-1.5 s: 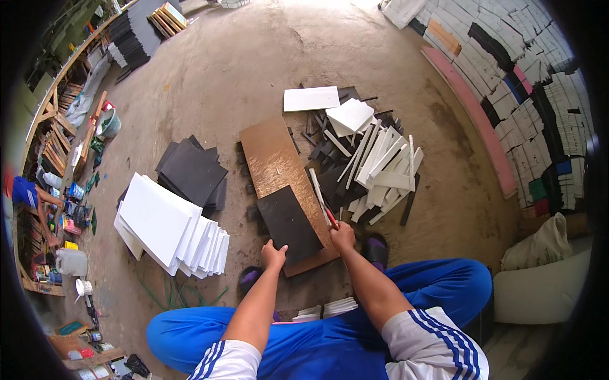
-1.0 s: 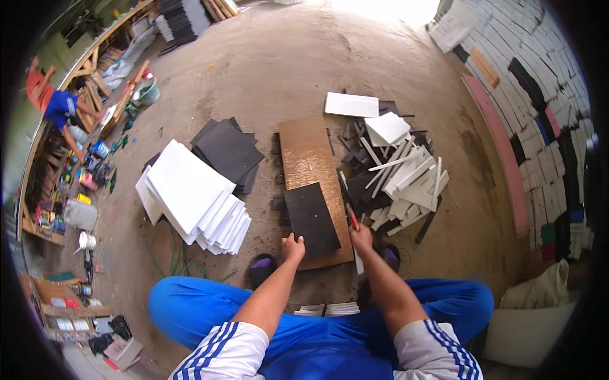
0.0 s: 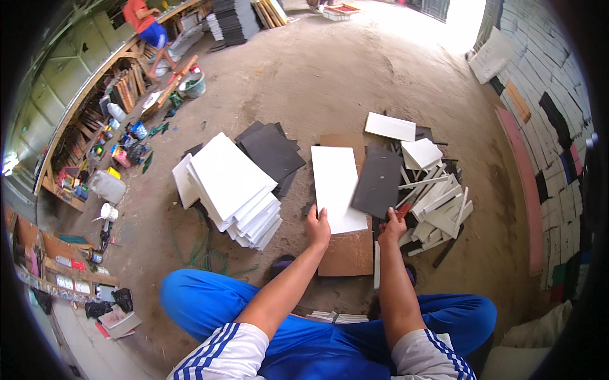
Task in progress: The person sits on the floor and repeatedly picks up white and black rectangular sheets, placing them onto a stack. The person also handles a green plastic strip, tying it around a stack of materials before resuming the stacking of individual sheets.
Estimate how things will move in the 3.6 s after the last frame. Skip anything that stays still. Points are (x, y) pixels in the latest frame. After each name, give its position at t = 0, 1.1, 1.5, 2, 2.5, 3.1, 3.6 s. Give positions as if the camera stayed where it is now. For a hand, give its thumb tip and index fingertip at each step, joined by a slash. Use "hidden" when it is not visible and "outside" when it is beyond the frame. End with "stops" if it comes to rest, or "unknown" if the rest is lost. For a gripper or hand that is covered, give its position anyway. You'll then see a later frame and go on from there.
black rectangular sheet: (378, 182) (331, 180) (342, 201) (340, 211) (342, 211) (344, 208) (314, 217)
white rectangular sheet: (390, 127) (390, 127) (390, 127) (390, 127) (388, 132) (381, 166) (369, 219)
red utility knife: (402, 211) (366, 198) (387, 190) (394, 143) (399, 138) (411, 163) (368, 194)
left hand: (324, 208)/(321, 204) (325, 202)/(310, 203) (336, 223)/(322, 217) (338, 239)/(316, 221) (338, 238)/(317, 219) (331, 223)/(325, 224) (302, 231)/(298, 232)
right hand: (391, 207)/(393, 211) (356, 201)/(357, 202) (377, 191)/(376, 196) (387, 141)/(390, 142) (389, 138)/(390, 140) (404, 173)/(403, 168) (376, 194)/(375, 190)

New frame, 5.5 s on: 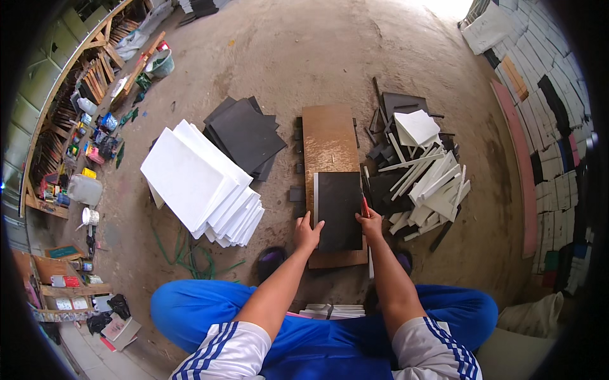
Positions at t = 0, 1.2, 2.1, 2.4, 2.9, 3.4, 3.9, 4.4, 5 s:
black rectangular sheet: (340, 211) (336, 208) (333, 208) (324, 209) (325, 208) (330, 210) stops
white rectangular sheet: (316, 204) hidden (354, 189) (346, 187) (346, 188) (349, 205) (344, 176) (346, 179) (348, 203)
red utility knife: (364, 206) (357, 205) (353, 205) (346, 206) (343, 207) (366, 201) hidden hidden hidden
left hand: (323, 223)/(309, 212) (324, 222)/(313, 212) (321, 222)/(310, 212) (314, 225)/(303, 216) (324, 230)/(329, 190) (323, 230)/(336, 185) stops
right hand: (355, 215)/(358, 207) (354, 212)/(358, 199) (351, 213)/(356, 203) (344, 214)/(348, 204) (345, 214)/(349, 206) (365, 211)/(370, 200) (346, 198)/(348, 178) (347, 201)/(348, 186) (352, 254)/(355, 235)

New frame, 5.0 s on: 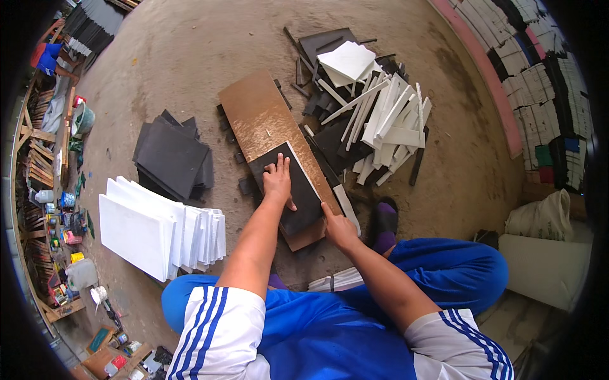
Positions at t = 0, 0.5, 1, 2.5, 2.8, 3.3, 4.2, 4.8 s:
white rectangular sheet: (304, 174) (301, 165) (287, 147) (307, 176) (298, 162) (301, 166) (306, 174) (307, 176)
right hand: (329, 223)/(325, 203) (318, 193)/(312, 170) (299, 167)/(293, 146) (341, 232)/(336, 208) (314, 189)/(309, 163) (296, 165)/(292, 145) (336, 229)/(330, 207) (331, 202)/(324, 181)

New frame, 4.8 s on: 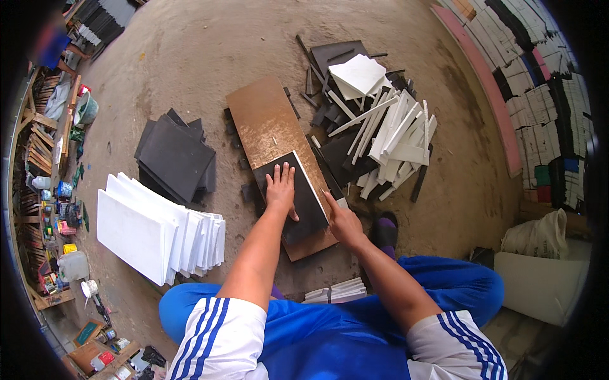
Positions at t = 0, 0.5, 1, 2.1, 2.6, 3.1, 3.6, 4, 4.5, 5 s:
red utility knife: hidden hidden hidden (326, 219) (329, 227) (327, 222) (329, 226) (334, 225) (337, 220) (323, 193)
right hand: (333, 215)/(328, 193) (305, 176)/(300, 156) (322, 208)/(317, 188) (336, 241)/(331, 218) (337, 253)/(333, 227) (335, 245)/(332, 220) (336, 253)/(332, 227) (341, 248)/(338, 225) (342, 245)/(340, 220) (331, 204)/(335, 196)

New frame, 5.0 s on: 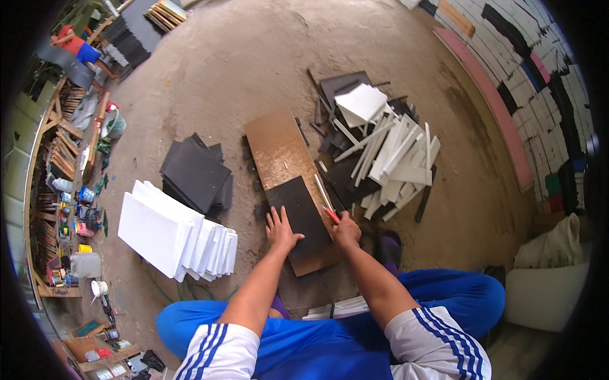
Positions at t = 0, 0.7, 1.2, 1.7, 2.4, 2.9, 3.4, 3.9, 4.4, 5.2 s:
black rectangular sheet: (299, 217) (299, 218) (295, 216) (276, 212) (191, 178) stops
white rectangular sheet: hidden hidden hidden (279, 237) (279, 225) (287, 215) (217, 178) (153, 229) stops
red utility knife: (331, 215) (360, 172) (322, 221) (316, 204) (236, 153) (309, 205) (266, 184) (190, 198) (261, 216) (361, 214)
thin white offcut strip: (324, 193) (367, 148) (358, 159) (358, 159) hidden hidden hidden hidden hidden hidden
brown wooden cutting board: (285, 171) (285, 171) (285, 171) (285, 171) (285, 171) (285, 171) (285, 171) (285, 171) (285, 171) (296, 192)
left hand: (302, 237)/(281, 206) (302, 238)/(282, 234) (285, 226)/(289, 231) (268, 226)/(273, 229) (269, 241)/(271, 246) (279, 234)/(278, 232) (221, 217)/(206, 212) (167, 256)/(150, 260) (262, 222)/(263, 219) (307, 246)/(295, 240)
right hand: (338, 225)/(342, 217) (352, 176)/(354, 176) (318, 229)/(330, 227) (312, 219)/(319, 213) (246, 155)/(250, 158) (306, 209)/(311, 204) (266, 187)/(264, 181) (202, 193)/(205, 197) (277, 209)/(276, 216) (332, 227)/(338, 216)

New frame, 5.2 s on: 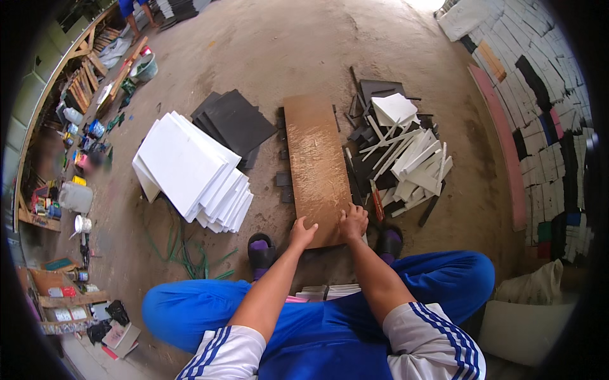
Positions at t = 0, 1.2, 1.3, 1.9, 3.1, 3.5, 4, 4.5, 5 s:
green plastic strip: (186, 252) (186, 252) (186, 252) (183, 246) (192, 167) (233, 182) (234, 176) (241, 186) (252, 177)
left hand: (316, 224)/(304, 216) (196, 251)/(187, 248) (196, 252)/(187, 248) (181, 239)/(180, 242) (151, 206)/(156, 204) (149, 211)/(153, 212) (211, 193)/(213, 191) (230, 192)/(230, 189) (179, 216)/(187, 221)
right hand: (343, 212)/(350, 203) (245, 251)/(238, 241) (245, 251)/(238, 241) (198, 253)/(189, 233) (273, 116)/(273, 119) (341, 113)/(351, 100) (255, 166)/(261, 167) (242, 192)/(240, 173) (264, 173)/(269, 175)

